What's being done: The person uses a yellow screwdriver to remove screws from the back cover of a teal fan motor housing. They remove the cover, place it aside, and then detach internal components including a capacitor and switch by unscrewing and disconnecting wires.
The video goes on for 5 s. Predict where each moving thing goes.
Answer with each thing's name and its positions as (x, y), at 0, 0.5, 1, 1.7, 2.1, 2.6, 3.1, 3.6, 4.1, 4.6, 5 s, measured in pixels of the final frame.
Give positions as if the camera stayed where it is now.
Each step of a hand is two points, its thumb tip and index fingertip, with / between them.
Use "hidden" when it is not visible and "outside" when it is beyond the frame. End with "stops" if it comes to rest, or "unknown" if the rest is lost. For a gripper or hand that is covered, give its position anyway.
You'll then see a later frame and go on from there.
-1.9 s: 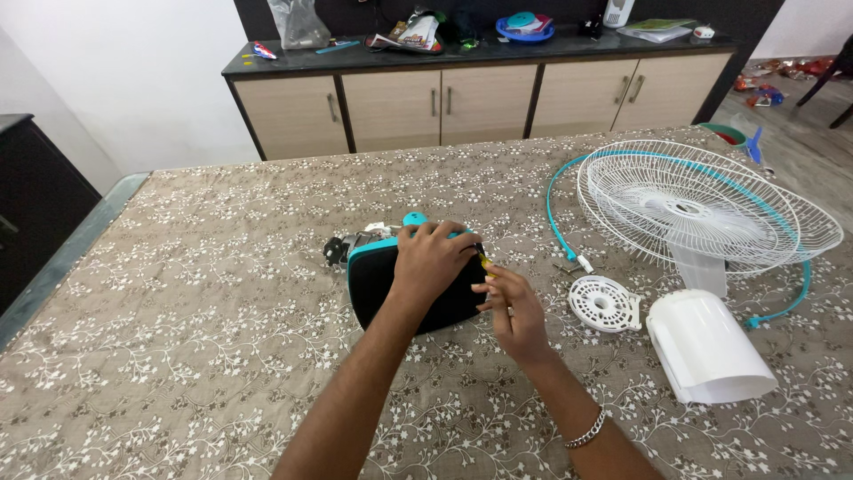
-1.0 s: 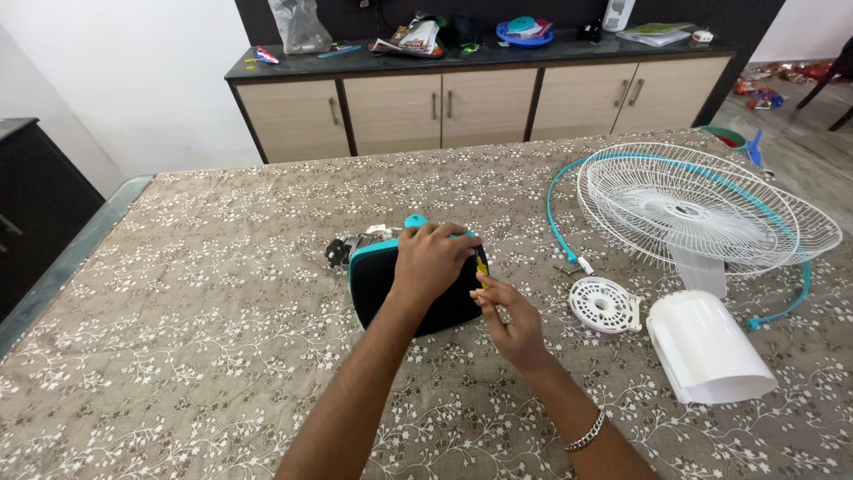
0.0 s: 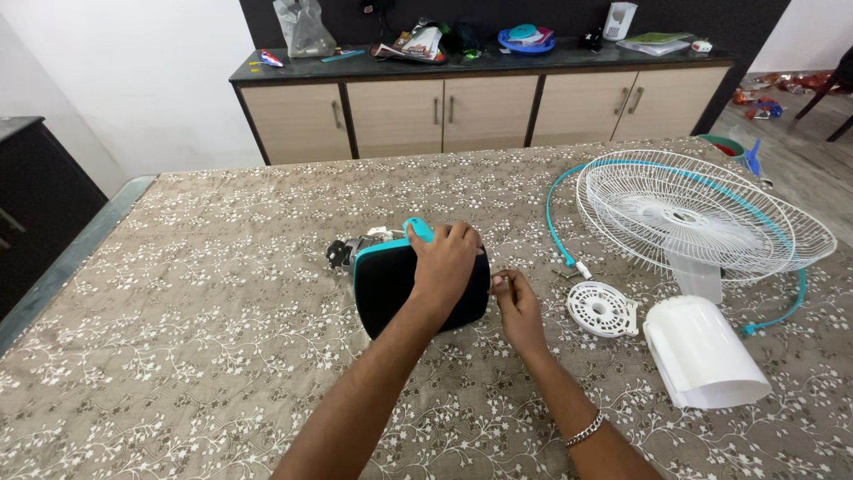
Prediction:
yellow screwdriver: (504, 280) (507, 288) (503, 291) (501, 293) (495, 297) (498, 288) (517, 288) (506, 281) stops
right hand: (497, 278)/(493, 280) (482, 287)/(494, 269) (479, 292)/(487, 279) (478, 292)/(482, 279) (473, 298)/(480, 281) (487, 288)/(480, 278) (528, 276)/(518, 279) (501, 287)/(508, 272) stops

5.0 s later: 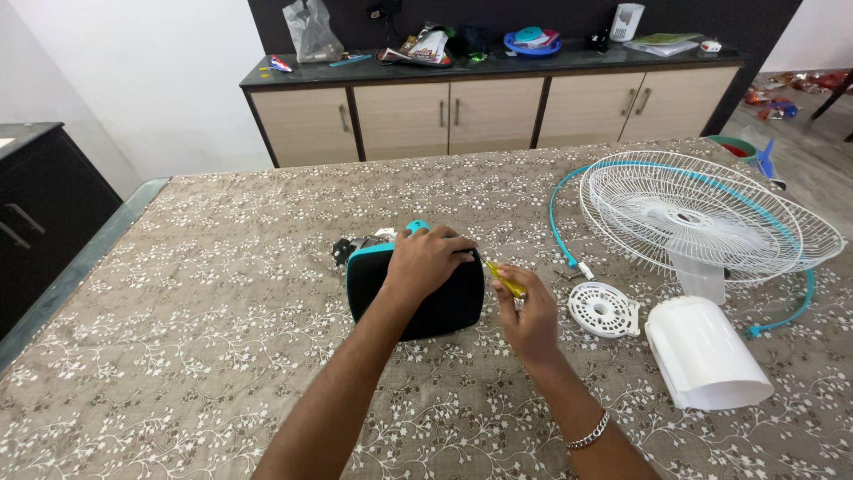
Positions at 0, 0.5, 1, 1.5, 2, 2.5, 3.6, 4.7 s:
yellow screwdriver: (503, 279) (496, 277) (488, 268) (475, 269) (475, 266) (476, 267) (487, 268) (514, 282)
left hand: (469, 258)/(472, 245) (471, 258)/(472, 245) (468, 261)/(470, 248) (464, 260)/(470, 249) (464, 259)/(469, 252) (465, 259)/(469, 252) (464, 257)/(469, 252) (488, 286)/(495, 280)
right hand: (495, 283)/(504, 274) (486, 282)/(497, 271) (483, 276)/(489, 252) (467, 292)/(462, 279) (467, 288)/(472, 278) (471, 288)/(472, 276) (490, 281)/(495, 256) (501, 283)/(495, 288)

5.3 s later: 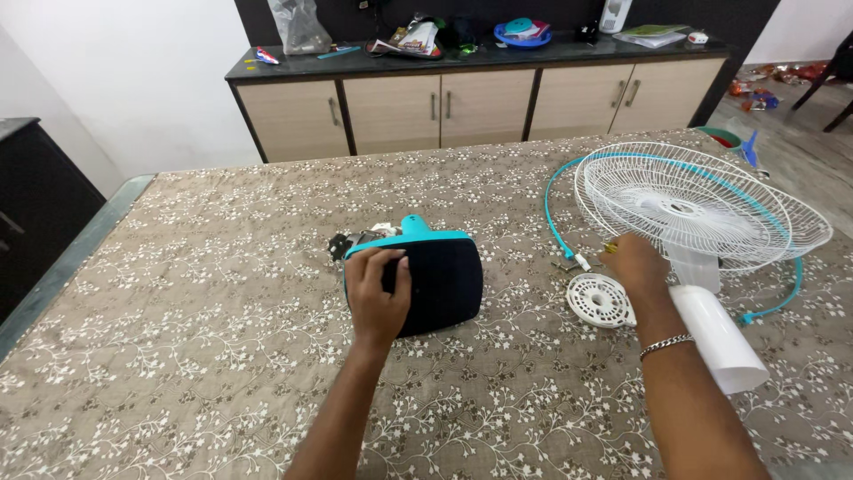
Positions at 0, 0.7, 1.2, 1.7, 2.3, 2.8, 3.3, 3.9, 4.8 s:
yellow screwdriver: (612, 247) (605, 245) (499, 274) (504, 287) (523, 292) (538, 280) (527, 302) (541, 274) (617, 257)
black vented cover plate: (416, 287) (415, 286) (421, 281) (422, 296) (383, 344) (203, 388) (191, 391) (194, 392) (199, 393)
teal fan housing with motor: (414, 240) (415, 238) (419, 273) stops
left hand: (405, 261)/(397, 254) (368, 291)/(344, 268) (366, 292)/(352, 290) (378, 301)/(354, 308) (337, 351)/(341, 346) (148, 434)/(167, 424) (118, 415)/(92, 409) (118, 407)/(111, 393) (208, 340)/(179, 341)
right hand: (598, 258)/(611, 252) (586, 259)/(602, 250) (470, 285)/(486, 279) (477, 296)/(481, 281) (497, 298)/(497, 295) (517, 270)/(517, 278) (531, 273)/(519, 268) (517, 275)/(517, 272) (597, 262)/(603, 259)

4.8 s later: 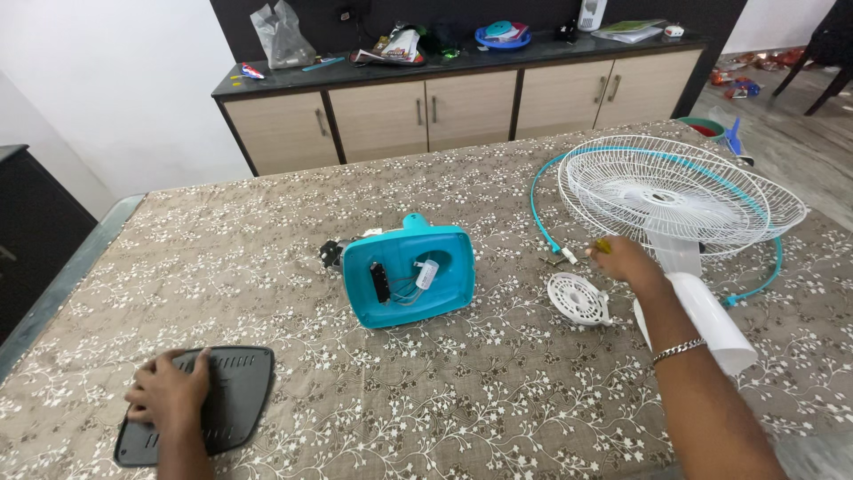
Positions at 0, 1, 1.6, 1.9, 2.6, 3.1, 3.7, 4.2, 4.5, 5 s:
yellow screwdriver: (602, 247) (590, 245) (587, 246) (564, 240) (511, 309) (567, 246) (571, 250) (568, 253) (563, 252) (509, 309)
black vented cover plate: (200, 404) (313, 387) (460, 369) stops
left hand: (207, 351)/(179, 354) (293, 361)/(246, 357) (402, 352)/(385, 336) (407, 346)/(393, 329) (405, 347)/(394, 333) (408, 344)/(393, 345) stops
right hand: (583, 252)/(589, 250) (576, 265)/(580, 262) (576, 265)/(580, 256) (551, 260)/(552, 256) (511, 335)/(505, 321) (556, 266)/(560, 259) (564, 269)/(569, 262) (562, 270)/(568, 265) (560, 265)/(572, 261) (507, 326)/(508, 321)

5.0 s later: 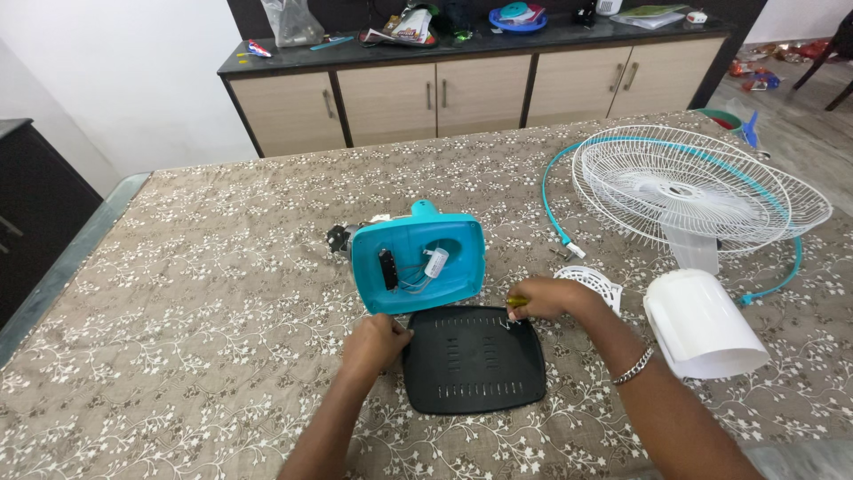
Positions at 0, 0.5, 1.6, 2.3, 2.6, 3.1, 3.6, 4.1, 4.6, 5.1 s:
yellow screwdriver: (517, 301) (529, 302) (505, 299) (504, 295) (503, 293) (513, 279) (504, 288) (477, 300) (419, 290) (415, 289)
black vented cover plate: (472, 359) (473, 362) (200, 415) (148, 425) (141, 423) stops
left hand: (411, 334)/(400, 336) (413, 336)/(399, 334) (132, 394)/(136, 391) (95, 398)/(77, 389) (178, 377)/(165, 376) (332, 303)/(316, 285) (371, 267)/(374, 269) (397, 281)/(385, 257) stops
right hand: (514, 318)/(514, 313) (519, 319)/(532, 303) (496, 310)/(497, 301) (486, 309)/(495, 299) (484, 308)/(494, 299) (496, 281)/(503, 297) (522, 261)/(503, 283) (463, 301)/(469, 296) (408, 293)/(418, 286) (402, 290)/(415, 286)

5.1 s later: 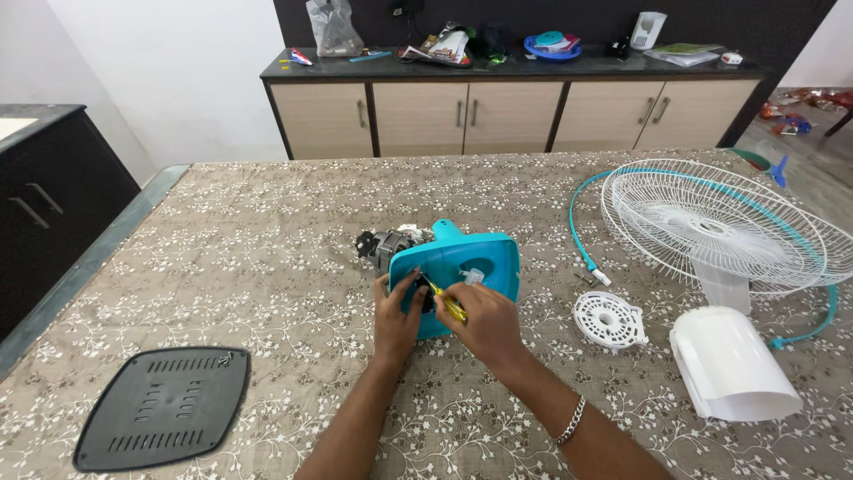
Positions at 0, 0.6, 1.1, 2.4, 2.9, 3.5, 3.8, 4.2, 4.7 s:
yellow screwdriver: (448, 301) (451, 301) (451, 304) (437, 287) (438, 295) (428, 300) (423, 294) (428, 302) (431, 303)
right hand: (436, 301)/(449, 298) (441, 299)/(454, 299) (439, 300)/(451, 301) (433, 302)/(438, 286) (443, 315)/(429, 308) (426, 330)/(421, 314) (436, 323)/(422, 317) (432, 332)/(418, 327) (433, 335)/(421, 325)

